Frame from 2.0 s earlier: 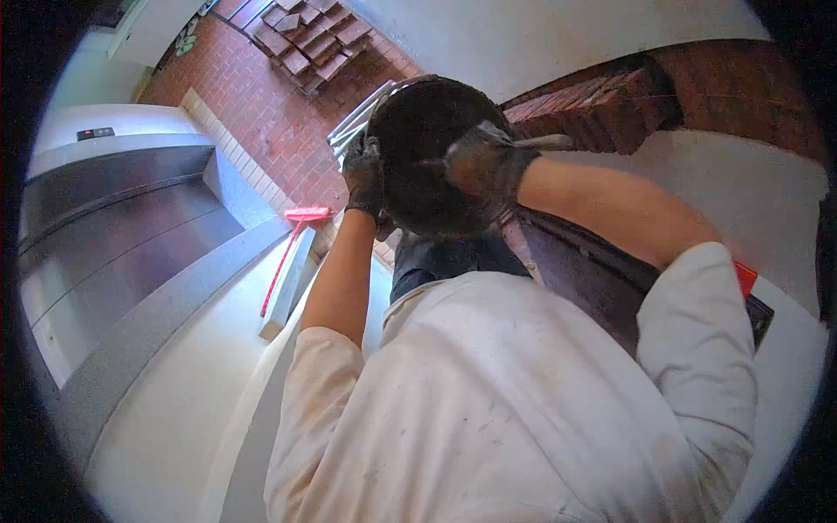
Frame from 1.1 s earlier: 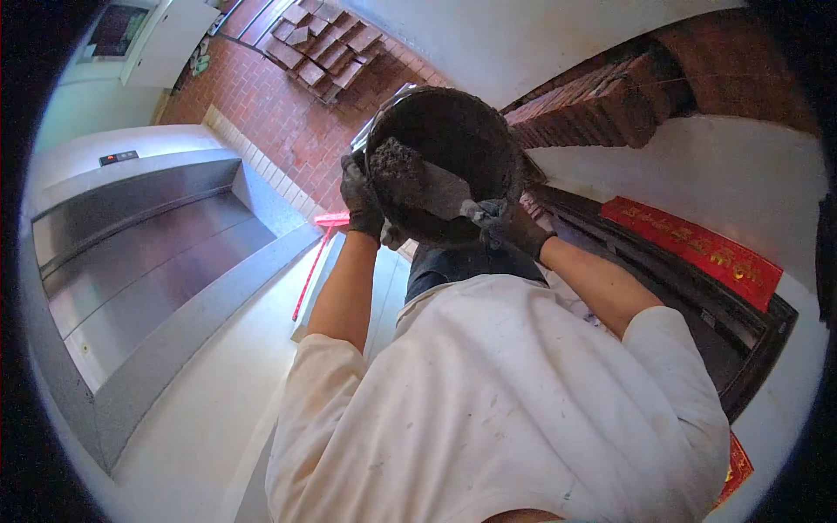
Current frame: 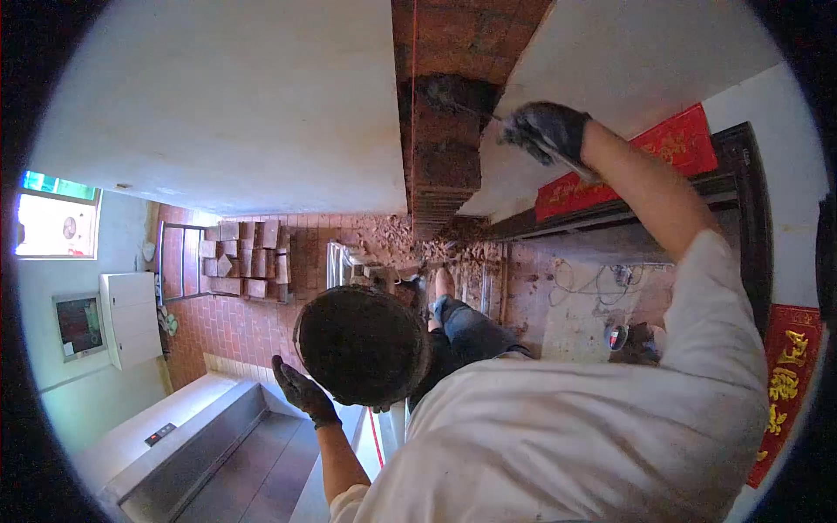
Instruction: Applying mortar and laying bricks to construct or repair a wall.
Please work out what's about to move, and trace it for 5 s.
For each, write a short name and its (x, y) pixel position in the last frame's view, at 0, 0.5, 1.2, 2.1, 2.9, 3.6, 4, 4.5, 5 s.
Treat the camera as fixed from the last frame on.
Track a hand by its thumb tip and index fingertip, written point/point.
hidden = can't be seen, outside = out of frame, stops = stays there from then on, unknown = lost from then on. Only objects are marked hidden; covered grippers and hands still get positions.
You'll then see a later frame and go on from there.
long steel brick trowel: (500, 120) (500, 130) (497, 163) (503, 117) (500, 91) (498, 108) (483, 89) (485, 117) (474, 102)
left hand: (288, 372)/(279, 361) (303, 415)/(295, 412) (300, 414)/(297, 409) (323, 431)/(317, 426) (337, 433)/(335, 432) (416, 106)/(414, 108) (420, 101)/(415, 102) (416, 108)/(410, 111) (417, 94)/(412, 99)
right hand: (511, 140)/(503, 158) (518, 136)/(515, 155) (514, 179)/(500, 188) (525, 135)/(532, 145) (519, 103)/(524, 112) (522, 121)/(535, 131) (497, 104)/(512, 115) (487, 115)/(499, 136) (490, 117)/(503, 134)

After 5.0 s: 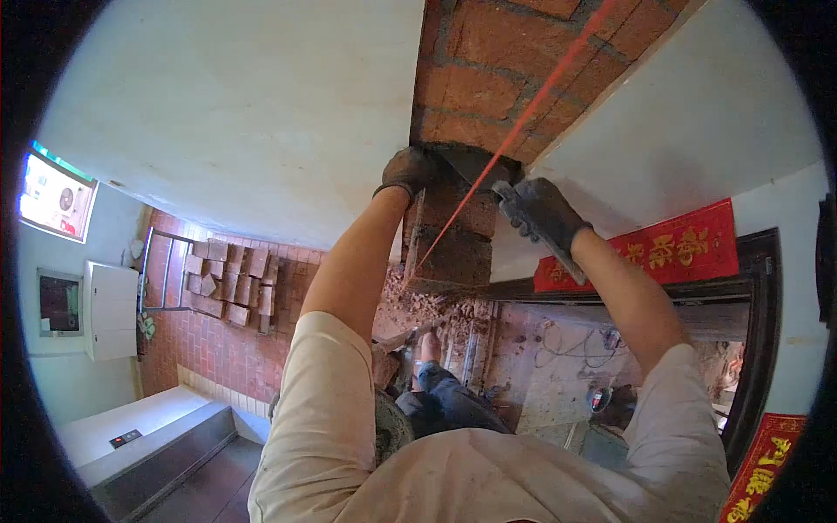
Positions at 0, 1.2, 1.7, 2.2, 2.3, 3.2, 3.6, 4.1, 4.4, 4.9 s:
long steel brick trowel: (494, 187) (513, 242) (501, 199) (502, 187) (506, 180) (530, 209) (532, 201) (544, 206) (547, 206) (578, 322)
left hand: (429, 159)/(423, 162) (428, 159)/(427, 157) (420, 159)/(424, 156) (423, 166)/(422, 162) (429, 163)/(426, 158) (470, 366)/(479, 361) (525, 188)/(523, 188) (525, 185)/(518, 180) (525, 183)/(513, 172) (509, 183)/(506, 181)
right hand: (511, 209)/(522, 229) (538, 274)/(534, 263) (525, 212)/(518, 211) (525, 206)/(521, 205) (525, 200)/(528, 207) (548, 230)/(548, 245) (545, 223)/(545, 236) (546, 233)/(546, 248) (553, 222)/(549, 242) (588, 360)/(573, 360)

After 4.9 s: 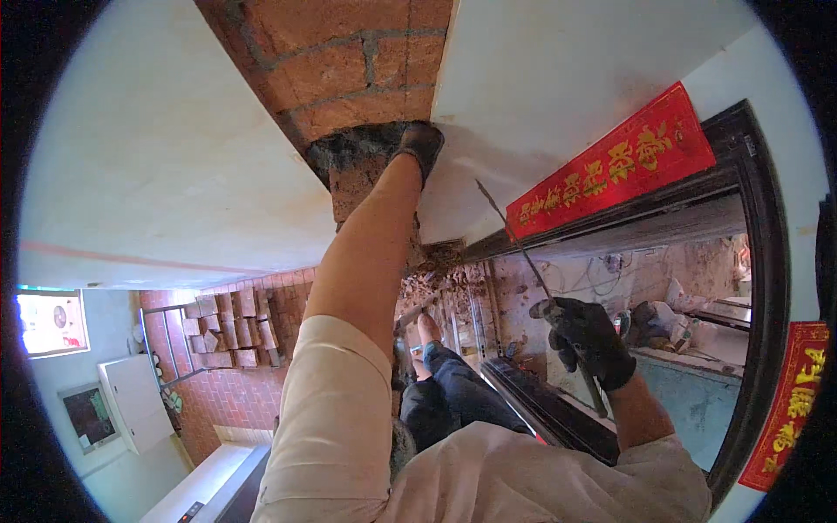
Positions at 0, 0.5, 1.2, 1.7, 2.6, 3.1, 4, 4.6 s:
long steel brick trowel: (534, 272) (473, 385) (352, 451) (401, 429) (420, 422) (435, 153) (441, 132) (464, 175)
round black mortar bucket: (400, 445) (400, 445) (348, 429) (345, 440) stops
left hand: (430, 145)/(428, 143) (321, 368)/(327, 335) (330, 467)/(318, 461) (331, 467)/(315, 461) (277, 479)/(268, 467) (374, 389)/(371, 366) (440, 342)/(444, 317) (346, 436)/(350, 419)
right hand: (557, 312)/(542, 315) (517, 424)/(506, 416) (367, 457)/(363, 446) (421, 431)/(422, 419) (473, 439)/(458, 434) (473, 195)/(482, 200) (473, 150)/(483, 162) (490, 194)/(499, 205)

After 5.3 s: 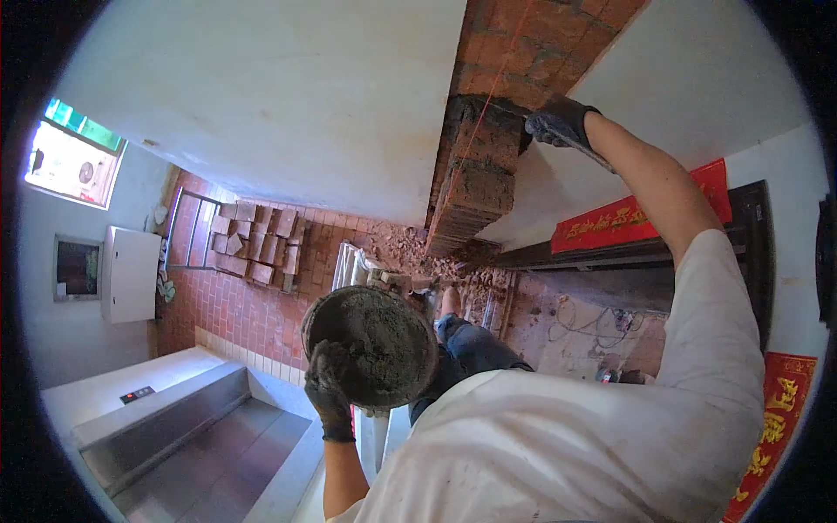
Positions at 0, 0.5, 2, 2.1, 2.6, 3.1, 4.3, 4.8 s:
long steel brick trowel: (523, 118) (539, 266) (421, 358) (419, 358) (429, 359) (446, 351) (553, 127) (559, 126)
left hand: (325, 361)/(330, 348) (339, 380)/(329, 368) (345, 372)/(331, 360) (347, 372)/(332, 361) (336, 382)/(329, 370) (339, 374)/(331, 376) (332, 381)/(325, 385) (337, 379)/(327, 382)
right hand: (528, 123)/(538, 136) (560, 295)/(557, 288) (446, 363)/(449, 356) (442, 361)/(446, 354) (457, 364)/(449, 363) (482, 364)/(472, 360) (579, 144)/(582, 145) (586, 142)/(587, 143)

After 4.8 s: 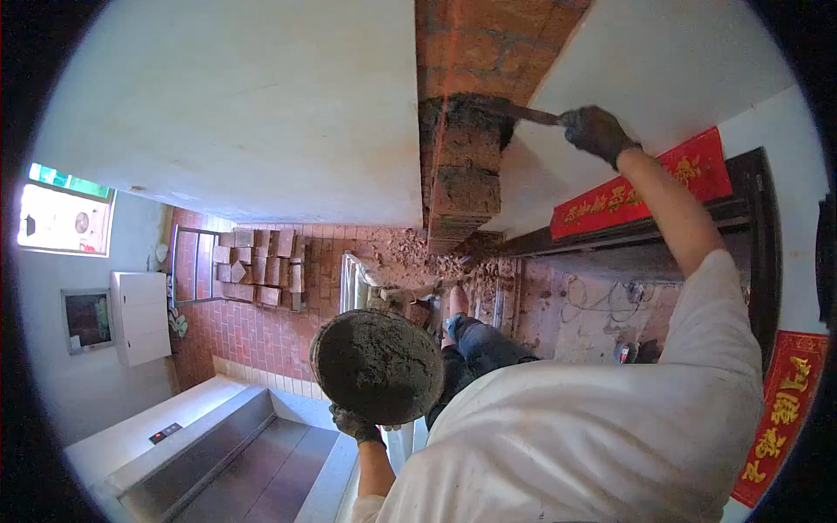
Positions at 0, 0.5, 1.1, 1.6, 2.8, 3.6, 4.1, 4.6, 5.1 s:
long steel brick trowel: (539, 116) (509, 114) (516, 147) (520, 117) (516, 200) (367, 324) (396, 357) (384, 379) (397, 330)
left hand: (353, 398)/(344, 401) (371, 362)/(354, 362) (352, 396)/(344, 400) (351, 394)/(340, 398) (350, 392)/(345, 386) (345, 374)/(334, 363) (340, 368)/(332, 362) (333, 373)/(333, 367) (333, 372)/(334, 367)
right hand: (569, 130)/(571, 130) (525, 126)/(532, 131) (539, 180)/(537, 177) (550, 133)/(547, 129) (539, 224)/(534, 219) (379, 324)/(372, 312) (408, 351)/(411, 342) (385, 380)/(388, 366) (416, 334)/(418, 326)

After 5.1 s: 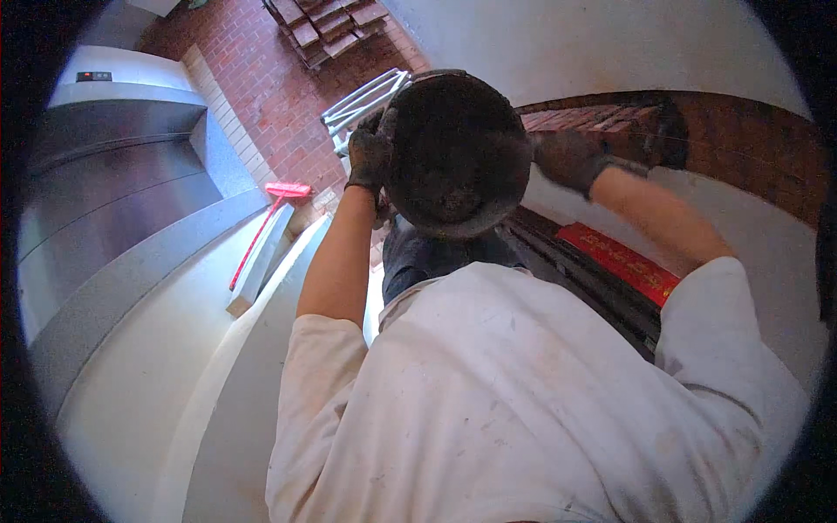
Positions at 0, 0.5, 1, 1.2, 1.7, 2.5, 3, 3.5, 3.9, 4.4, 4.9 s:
long steel brick trowel: (517, 152) (448, 193) (470, 191) (517, 212) (647, 196) (480, 143) (453, 208) (520, 201) (642, 212) (671, 191) (681, 189)
left hand: (393, 115)/(387, 115) (386, 116)/(382, 114) (337, 121)/(338, 113) (333, 117)/(335, 109) (368, 122)/(367, 113) (387, 119)/(382, 110) (384, 120)/(383, 111) (332, 109)/(326, 98) (470, 44)/(466, 31) (653, 103)/(651, 100) (659, 106)/(654, 102)
right hand: (534, 172)/(535, 169) (456, 213)/(457, 220) (484, 217)/(478, 207) (519, 252)/(519, 234) (630, 210)/(626, 204) (495, 162)/(500, 162) (470, 232)/(473, 230) (536, 239)/(529, 246) (617, 237)/(628, 224) (678, 219)/(673, 221) (683, 204)/(670, 208)

